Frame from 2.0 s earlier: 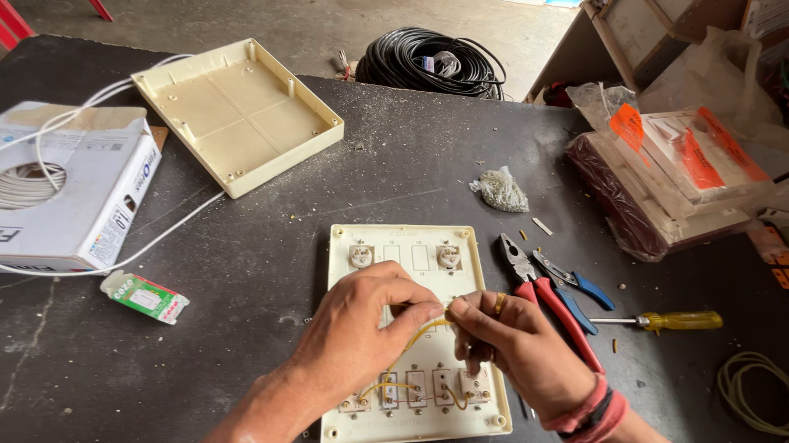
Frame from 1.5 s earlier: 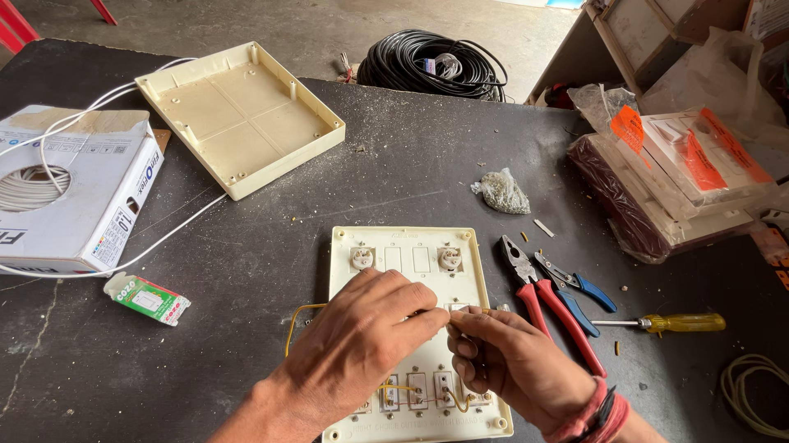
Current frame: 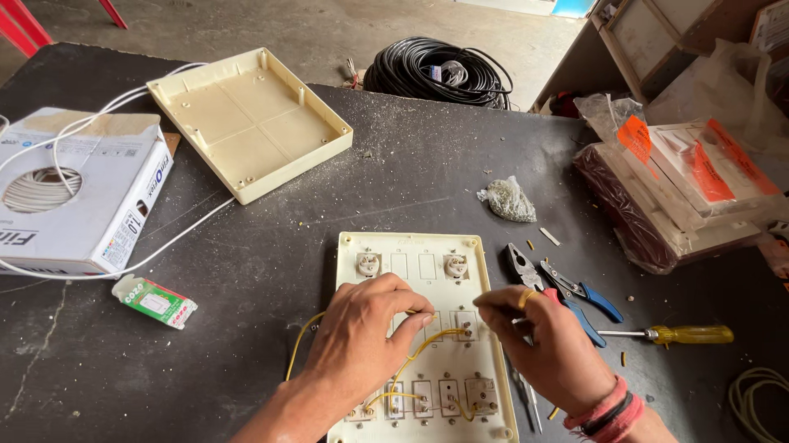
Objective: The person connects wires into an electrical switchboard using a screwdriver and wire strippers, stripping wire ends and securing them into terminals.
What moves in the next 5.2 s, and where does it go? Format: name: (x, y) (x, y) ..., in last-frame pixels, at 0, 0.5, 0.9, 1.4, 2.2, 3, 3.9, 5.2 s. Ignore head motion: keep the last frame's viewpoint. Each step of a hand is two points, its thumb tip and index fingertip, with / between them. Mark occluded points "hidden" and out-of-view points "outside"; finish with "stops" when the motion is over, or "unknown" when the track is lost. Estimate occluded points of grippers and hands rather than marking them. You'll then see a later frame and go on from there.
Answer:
long yellow wire: (304, 329) (310, 343) stops
clear tester screwdriver: (523, 385) (523, 385) (523, 385) (523, 385) (529, 325) (483, 308) stops
left hand: (427, 321)/(425, 317) (445, 326)/(445, 315) (446, 323)/(447, 318) (445, 324)/(448, 321) (446, 325)/(450, 320) (449, 328)/(448, 322) stops
right hand: (487, 317)/(481, 306) (477, 328)/(475, 310) (476, 328)/(473, 313) (475, 328)/(474, 316) (544, 299)/(541, 261) (513, 309)/(515, 272) (511, 310)/(508, 274) (525, 312)/(516, 277)

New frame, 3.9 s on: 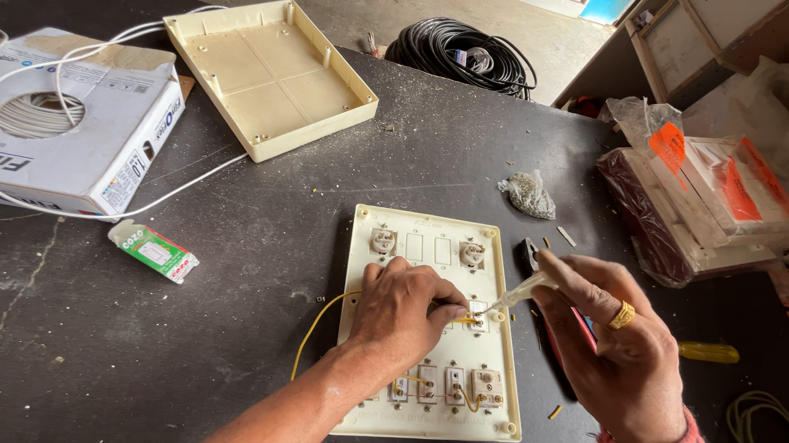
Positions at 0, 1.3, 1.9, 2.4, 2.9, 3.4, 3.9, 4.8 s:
clear tester screwdriver: (518, 294) (520, 293) (518, 293) (504, 300) (518, 297) (534, 292) (526, 294) (520, 294)
right hand: (540, 304)/(545, 265) (555, 308)/(552, 269) (537, 308)/(536, 259) (521, 299)/(524, 249) (525, 292)/(537, 236) (559, 297)/(563, 236) (547, 299)/(550, 236) (544, 307)/(537, 247)

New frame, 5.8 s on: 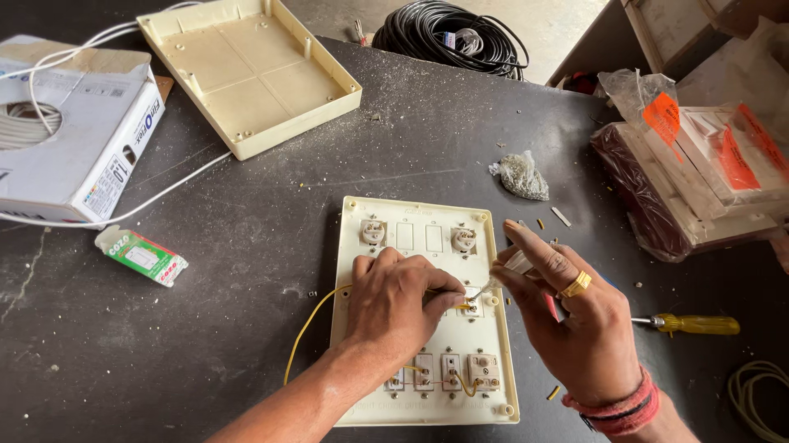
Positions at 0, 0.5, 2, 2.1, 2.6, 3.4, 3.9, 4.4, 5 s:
cream switchboard panel with switches: (422, 306) (438, 316) (418, 296) stops
long yellow wire: (309, 315) (427, 289) (442, 188) (436, 189) (427, 182) (443, 165) (448, 162) (458, 163) (458, 163)
clear tester screwdriver: (508, 269) (578, 345) (522, 333) stops
red-handled pliers: (550, 294) (550, 294) (550, 294) (550, 291) (577, 261) (523, 235) (526, 237) (519, 236) (512, 231)
left hand: (461, 304)/(453, 295) (450, 304)/(424, 299) (458, 211)/(448, 206) (452, 211)/(440, 206) (448, 201)/(431, 197) (459, 185)/(458, 187) (463, 186)/(460, 191) (469, 186)/(469, 191) (469, 187)/(465, 191)
right hand: (511, 284)/(514, 227) (556, 325)/(559, 293) (560, 348)/(598, 294) (549, 354)/(583, 287) (581, 295)/(596, 297) (537, 251)/(548, 254) (539, 254)/(551, 256) (531, 251)/(541, 244) (534, 250)/(539, 243)

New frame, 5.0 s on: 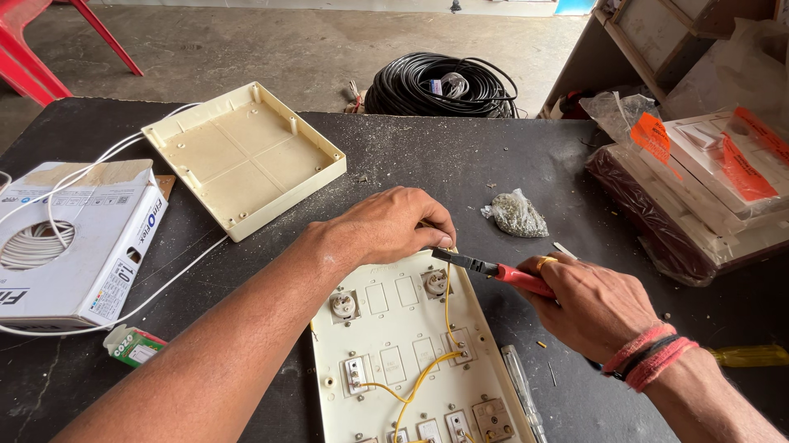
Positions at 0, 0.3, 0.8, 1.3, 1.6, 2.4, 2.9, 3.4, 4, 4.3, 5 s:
cream switchboard panel with switches: (413, 362) (413, 362) (413, 362) (413, 362) (413, 362) (413, 362) (413, 362) (419, 364) (346, 393) stops
long yellow wire: (429, 228) (429, 227) (425, 225) (427, 223) (431, 225) (438, 226) (225, 240) (146, 369) stops
short yellow wire piece: hidden hidden hidden hidden hidden hidden (437, 308) (437, 308) (437, 308) (437, 308) (446, 346)
red-handled pliers: (509, 274) (511, 275) (502, 285) (501, 284) (501, 281) (504, 281) (528, 281) (514, 303) stops
blue-handled wire stripper: (631, 308) (631, 308) (631, 308) (631, 308) (631, 308) (631, 308) (631, 308) (596, 309) (634, 270) (627, 290) (489, 367)
left hand: (449, 245)/(449, 247) (448, 242)/(447, 246) (445, 236)/(443, 241) (446, 237)/(445, 242) (446, 236)/(447, 241) (453, 236)/(451, 243) (272, 273)/(279, 268) (420, 362)/(340, 293) (346, 418)/(326, 293) (413, 368)/(388, 337) (448, 362)/(439, 360)
right hand: (530, 294)/(537, 284) (523, 296)/(542, 286) (509, 299)/(535, 302) (505, 300)/(531, 301) (506, 298)/(533, 301) (503, 295)/(539, 308) (518, 297)/(553, 299) (565, 326)/(584, 277) (611, 266)/(605, 266) (595, 277)/(590, 274) (502, 382)/(501, 343)

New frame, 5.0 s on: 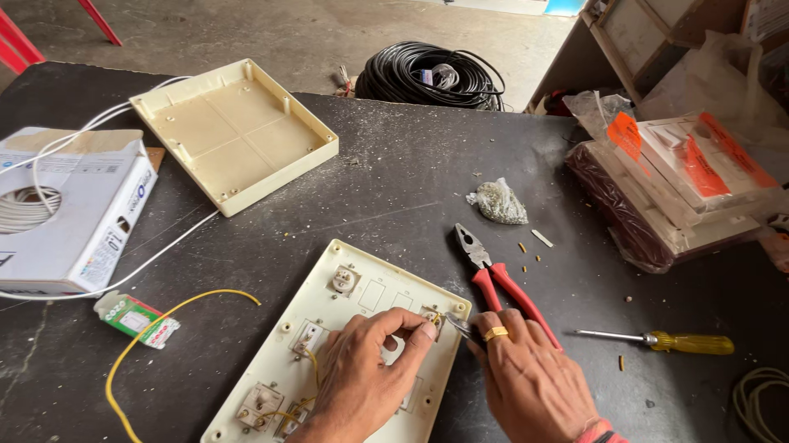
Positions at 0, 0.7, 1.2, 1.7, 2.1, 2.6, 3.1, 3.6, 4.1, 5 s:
short yellow wire piece: (432, 321) (431, 321) (434, 328) (430, 344) stops
blue-handled wire stripper: (472, 336) (454, 337) (454, 335) (585, 298) (574, 309) stops
left hand: (433, 334)/(425, 333) (434, 334)/(427, 337) (430, 338)/(425, 342) (426, 352)/(426, 343) stops
right hand: (482, 353)/(482, 319) (451, 356)/(469, 326) (456, 336)/(469, 318) (546, 295)/(583, 304) (469, 349)/(454, 317) (452, 334)/(463, 369) (451, 349)/(446, 335) (467, 316)/(463, 332) (449, 335)/(446, 317) (447, 335)/(436, 315)

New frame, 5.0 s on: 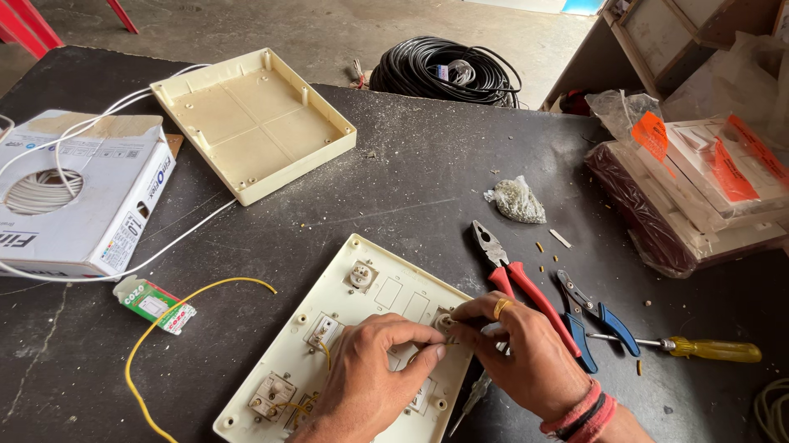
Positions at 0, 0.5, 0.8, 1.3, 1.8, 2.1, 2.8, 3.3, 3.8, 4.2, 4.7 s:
short yellow wire piece: (446, 341) (444, 333) (443, 330) (434, 339) (448, 327) (446, 326) (449, 325) (445, 323) (446, 324) (446, 320) (448, 316)
left hand: (437, 349)/(436, 339) (436, 343)/(434, 331) (433, 337)/(432, 325) (434, 342)/(413, 327) (436, 336)/(437, 322) (432, 335)/(434, 325) (438, 335)/(438, 328) (436, 332)/(436, 326) stops
right hand: (460, 333)/(449, 312) (462, 331)/(450, 313) (463, 324)/(455, 307) (447, 339)/(449, 353) (473, 333)/(470, 330) (471, 328)/(466, 314) (473, 325)/(470, 316) (468, 333)/(466, 314) (461, 330)/(460, 312) stops

